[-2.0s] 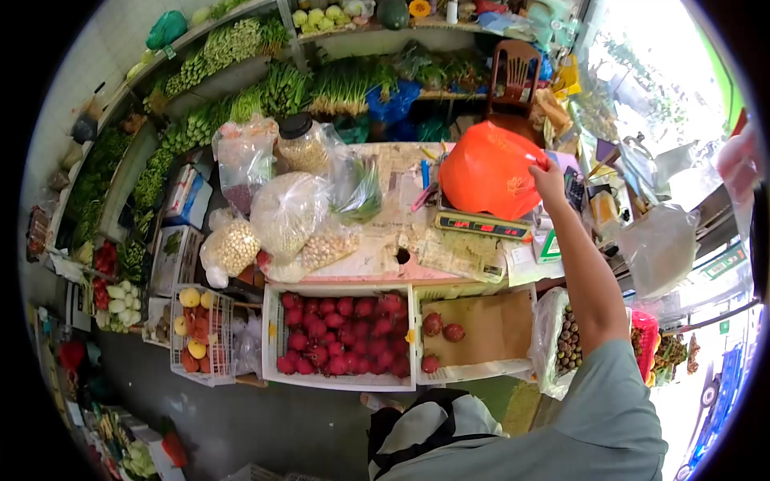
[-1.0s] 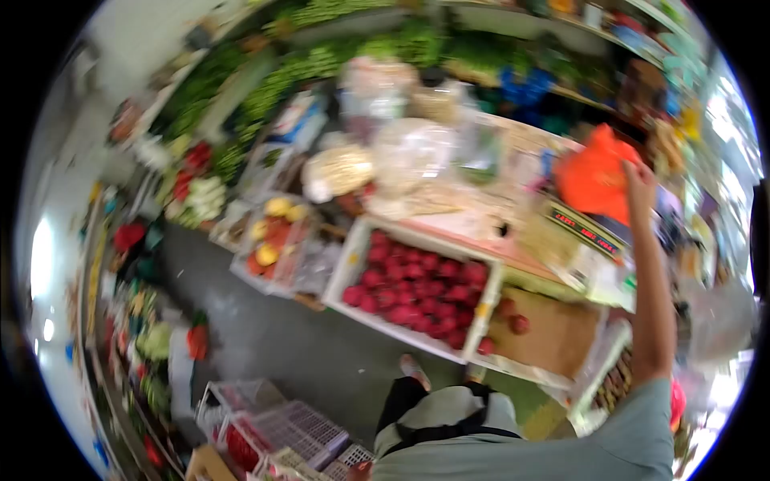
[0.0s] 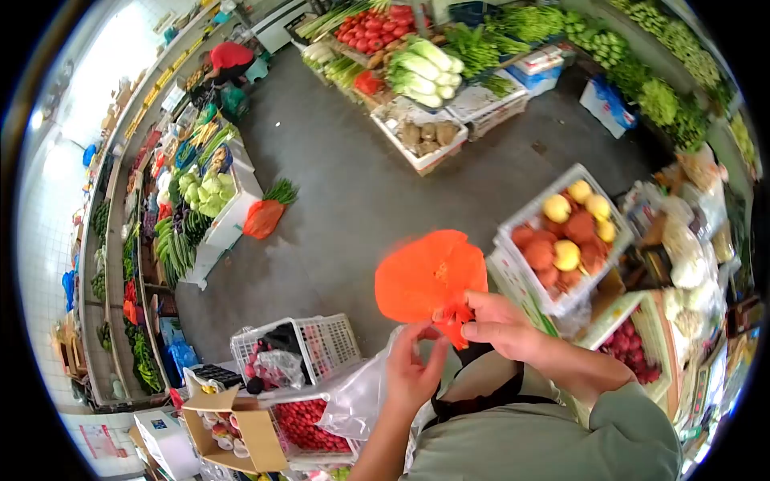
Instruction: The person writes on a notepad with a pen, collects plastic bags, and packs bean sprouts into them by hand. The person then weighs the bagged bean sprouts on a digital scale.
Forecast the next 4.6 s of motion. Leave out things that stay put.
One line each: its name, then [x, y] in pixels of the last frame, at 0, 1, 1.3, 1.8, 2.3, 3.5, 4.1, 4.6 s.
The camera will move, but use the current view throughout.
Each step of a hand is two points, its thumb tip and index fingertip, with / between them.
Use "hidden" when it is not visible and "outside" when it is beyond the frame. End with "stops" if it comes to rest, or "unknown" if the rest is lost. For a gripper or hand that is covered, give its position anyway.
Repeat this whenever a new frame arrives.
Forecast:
orange plastic bag: [430, 279] [219, 64] [209, 52] [199, 53] [186, 61] [193, 89] stops
clear plastic bag: [361, 399] [189, 95] [185, 77] [185, 73] [179, 68] [189, 87] stops
left hand: [446, 345]/[425, 323] [209, 79]/[212, 80] [201, 66]/[204, 67] [197, 61]/[200, 61] [187, 61]/[188, 66] [187, 84]/[188, 91] stops
right hand: [456, 337]/[441, 320] [235, 54]/[235, 58] [219, 43]/[218, 46] [213, 45]/[213, 46] [197, 55]/[198, 56] [210, 90]/[210, 92] [201, 87]/[199, 89] [198, 85]/[196, 87]

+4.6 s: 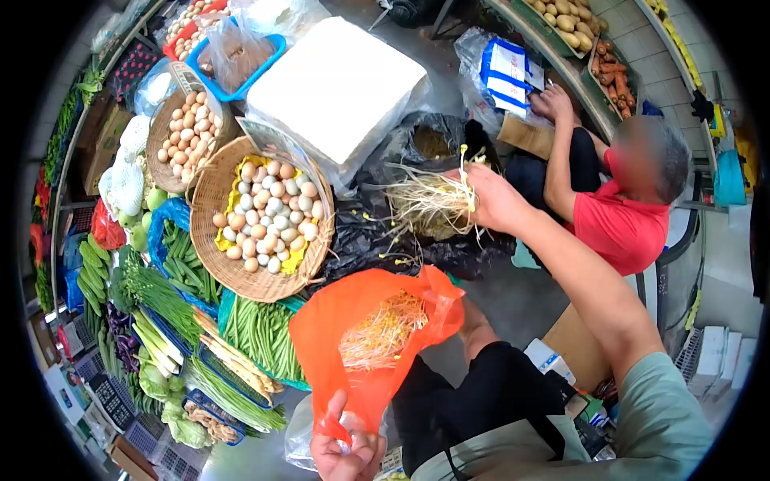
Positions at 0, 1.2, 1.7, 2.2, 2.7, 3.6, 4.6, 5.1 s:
orange plastic bag: [367, 337] [319, 360] [325, 367] [311, 438] [219, 432] [226, 396] stops
clear plastic bag: [303, 438] [260, 461] [251, 464] outside outside [285, 423] [309, 397] [315, 403]
black bag of white sprouts: [367, 240] [367, 240] [367, 240] [367, 240] [367, 240] [367, 240] [368, 287] [366, 294]
handful of yellow-tipped bean sprouts: [433, 196] [340, 404] [349, 380] hidden hidden hidden hidden hidden
left hand: [367, 448]/[332, 390] [321, 470]/[300, 404] [293, 480]/[275, 415] outside outside [313, 374]/[300, 367] [333, 342]/[340, 350] [336, 344]/[340, 351]
right hand: [458, 204]/[450, 180] [342, 409]/[336, 386] [375, 388]/[366, 362] outside [197, 449]/[188, 434] [392, 309]/[390, 277] [418, 244]/[412, 235] [412, 277]/[404, 262]

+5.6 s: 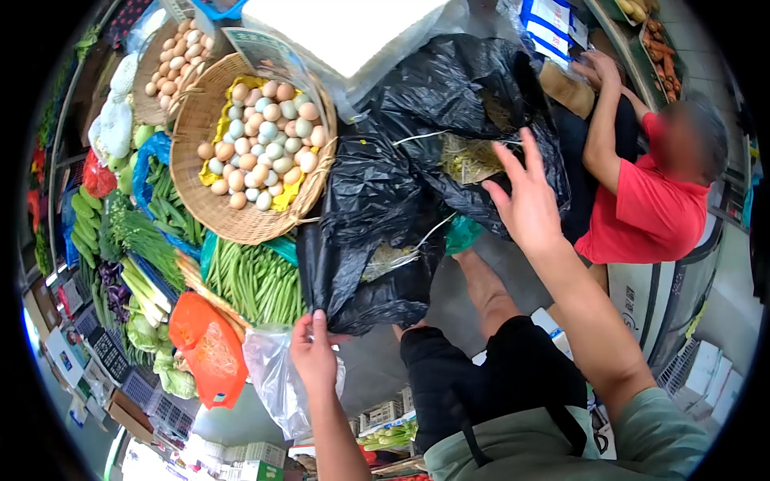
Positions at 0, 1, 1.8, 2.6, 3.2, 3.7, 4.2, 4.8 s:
clear plastic bag: [279, 380] [236, 347] [231, 396] [300, 387] [310, 396] [309, 412] [301, 408] [298, 416]
black bag of white sprouts: [367, 240] [346, 226] [287, 279] [328, 256] [323, 280] [339, 254] stops
handful of white bean sprouts: hidden hidden hidden hidden [329, 281] [300, 330] [307, 325] [319, 372]
left hand: [314, 314]/[316, 316] [317, 303]/[265, 269] [212, 406]/[193, 383] [324, 336]/[332, 339] [287, 369]/[299, 372] [290, 395]/[283, 384] [280, 409]/[269, 398] [279, 433]/[260, 418]
right hand: [490, 177]/[496, 147] [400, 221]/[414, 197] [266, 397]/[259, 382] [347, 266]/[313, 264] [334, 260]/[315, 249] [328, 315]/[294, 287] [312, 289]/[303, 270] [317, 355]/[308, 310]

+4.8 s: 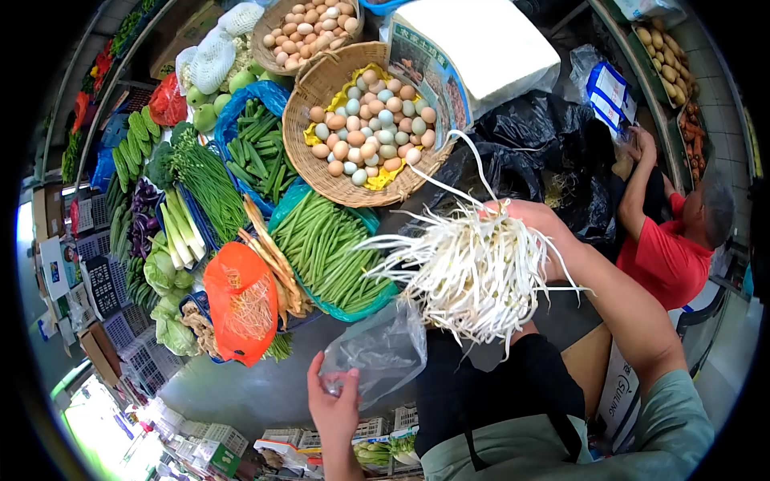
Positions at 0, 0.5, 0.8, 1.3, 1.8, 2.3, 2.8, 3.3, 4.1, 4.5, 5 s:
clear plastic bag: [377, 356] [242, 465] outside [272, 360] [290, 318] [301, 295] [318, 297] [377, 255] [371, 252] [355, 258] [360, 252]
black bag of white sprouts: [433, 210] [433, 210] [433, 210] [433, 210] [433, 210] [433, 210] [433, 210] [433, 210] [447, 236] [456, 234] [461, 228]
handful of white bean sprouts: [475, 271] [530, 352] [572, 404] [590, 477] [271, 358] [330, 326] [340, 298] [388, 248] [382, 243] [368, 248] [373, 244]
left hand: [350, 373]/[324, 356] [246, 454]/[225, 425] [144, 456]/[122, 415] [234, 374]/[230, 350] [273, 363]/[275, 342] [290, 356]/[278, 323] [273, 373]/[266, 324] [406, 303]/[397, 290] [416, 289]/[413, 289] [402, 294]/[401, 293] [406, 286]/[406, 287]
right hand: [495, 243]/[478, 219] [571, 324]/[534, 276] [637, 393]/[590, 287] [611, 480]/[539, 361] [246, 325]/[247, 325] [335, 311]/[327, 302] [334, 280]/[328, 272] [444, 311]/[453, 298] [465, 212]/[474, 207] [478, 212]/[484, 208] [488, 207]/[483, 214]

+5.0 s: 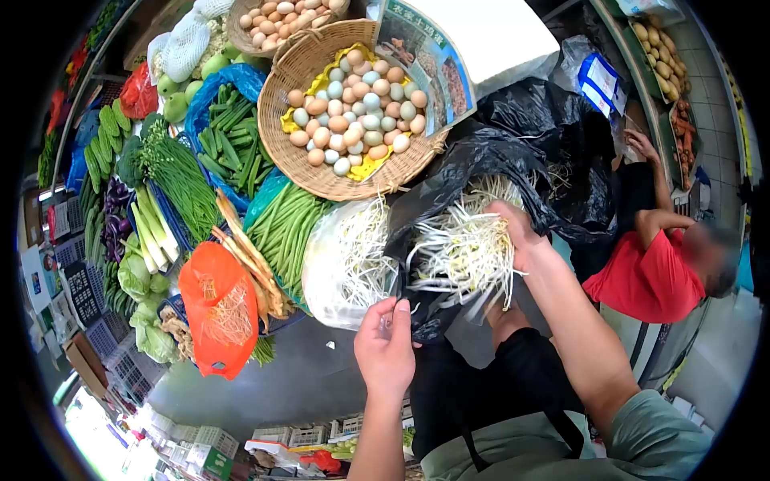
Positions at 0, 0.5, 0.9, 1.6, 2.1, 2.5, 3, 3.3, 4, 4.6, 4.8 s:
clear plastic bag: [349, 266] [351, 271] [344, 299] [326, 319] [312, 310] [312, 311] [288, 334] [281, 332] [301, 327] [336, 299] [354, 299]
handful of white bean sprouts: [363, 255] [365, 261] [360, 290] [338, 306] hidden hidden hidden hidden hidden hidden hidden
handful of white bean sprouts: [466, 253] [482, 270] [513, 322] [504, 383] [403, 366] [355, 314] [324, 320] hidden hidden hidden hidden
left hand: [404, 303]/[404, 303] [403, 314]/[396, 306] [354, 379]/[336, 364] [359, 384]/[294, 350] [328, 394]/[288, 361] [346, 415]/[319, 374] [293, 417]/[257, 382] [283, 416]/[247, 377] [302, 417]/[259, 373] [290, 418]/[258, 366] [308, 409]/[271, 357]
right hand: [487, 207]/[482, 215] [512, 220]/[493, 226] [529, 291]/[508, 300] [519, 409]/[499, 383] [395, 365]/[394, 369] [338, 310]/[339, 310] [308, 321]/[328, 307] [324, 313]/[343, 310] [343, 262]/[352, 255] [330, 329]/[319, 285] [436, 262]/[442, 236]

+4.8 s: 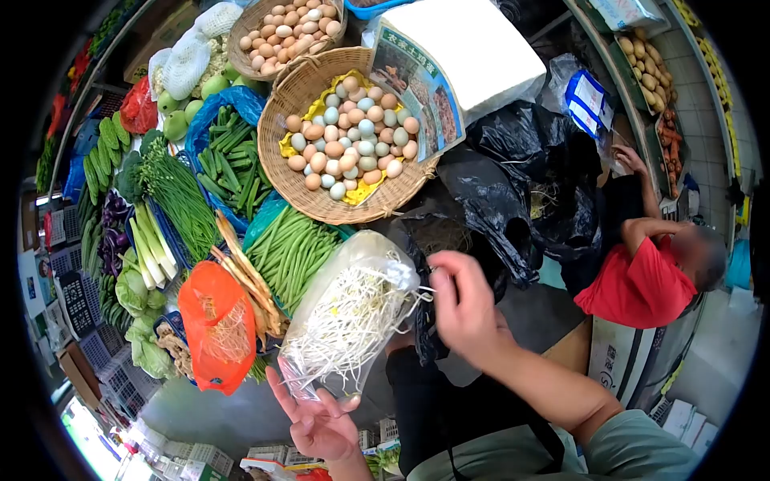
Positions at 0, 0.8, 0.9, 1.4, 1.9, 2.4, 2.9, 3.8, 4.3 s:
clear plastic bag: [351, 315] [351, 310] [350, 310] [343, 317] [329, 335] [323, 336] [300, 343] outside outside
handful of white bean sprouts: hidden [442, 247] [446, 236] [477, 268] [491, 392] [368, 378] [337, 315] hidden hidden
left hand: [307, 420]/[270, 370] [309, 415]/[274, 364] [309, 413]/[275, 363] [315, 416]/[277, 363] [314, 425]/[278, 368] [314, 424]/[293, 372] [315, 437]/[285, 387] outside outside
right hand: [429, 280]/[435, 255] [457, 210]/[449, 202] [474, 208]/[466, 202] [509, 246]/[488, 242] [506, 367]/[484, 363] [362, 369]/[360, 374] [314, 317]/[344, 315] outside outside

